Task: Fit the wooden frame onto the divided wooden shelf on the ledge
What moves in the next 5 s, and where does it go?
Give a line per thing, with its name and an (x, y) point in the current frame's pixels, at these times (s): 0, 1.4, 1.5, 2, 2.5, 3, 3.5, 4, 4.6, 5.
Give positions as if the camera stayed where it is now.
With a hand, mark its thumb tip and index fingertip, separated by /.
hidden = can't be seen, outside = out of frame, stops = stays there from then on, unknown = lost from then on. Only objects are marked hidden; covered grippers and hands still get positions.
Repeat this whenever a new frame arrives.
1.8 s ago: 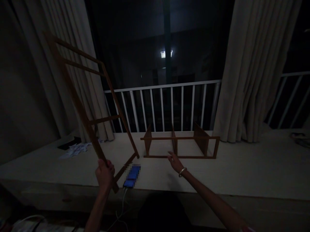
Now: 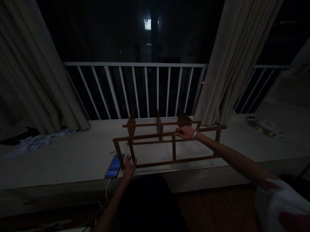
ladder-like wooden frame: (174, 148) (172, 158) (171, 157) stops
left hand: (136, 160)/(131, 155) (140, 157)/(139, 161) (139, 158)/(139, 161) (140, 159)/(140, 159) (138, 159)/(138, 157) (139, 161)/(137, 158) stops
right hand: (176, 135)/(178, 134) (170, 151)/(172, 154) (169, 150)/(171, 153) (168, 149)/(170, 152) (167, 151)/(168, 152) (168, 153)/(170, 153) (172, 162)/(170, 156) (172, 161)/(171, 155) unknown

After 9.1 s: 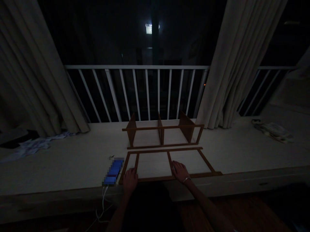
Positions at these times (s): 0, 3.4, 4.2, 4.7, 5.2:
ladder-like wooden frame: (170, 164) (168, 139) (165, 135) stops
left hand: (135, 174)/(136, 169) (136, 141)/(133, 140) (137, 137)/(134, 137) stops
right hand: (174, 169)/(172, 163) (202, 140)/(203, 138) (193, 138)/(196, 136) stops

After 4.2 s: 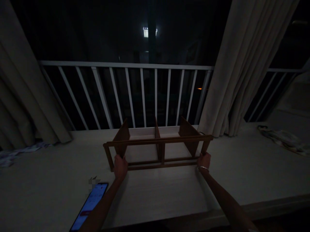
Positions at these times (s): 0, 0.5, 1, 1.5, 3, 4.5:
left hand: (125, 157)/(121, 156) (125, 156)/(121, 156) (127, 156)/(124, 156) (128, 156)/(124, 155) (145, 146)/(145, 138) (144, 142)/(144, 142)

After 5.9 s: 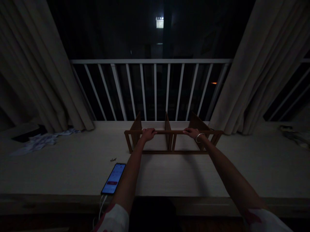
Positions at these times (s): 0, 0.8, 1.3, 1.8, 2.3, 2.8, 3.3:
ladder-like wooden frame: (174, 142) (174, 142) (174, 142) (174, 143) (175, 144) (178, 155) (181, 169)
left hand: (157, 132)/(155, 133) (157, 132)/(155, 132) (157, 132)/(155, 133) (158, 134)/(157, 131) (154, 138)/(157, 130) (150, 153)/(155, 150) unknown
right hand: (184, 132)/(185, 132) (184, 132)/(184, 132) (184, 132)/(185, 132) (184, 134)/(184, 127) (188, 140)/(186, 129) (195, 153)/(191, 146) (205, 185)/(196, 178)

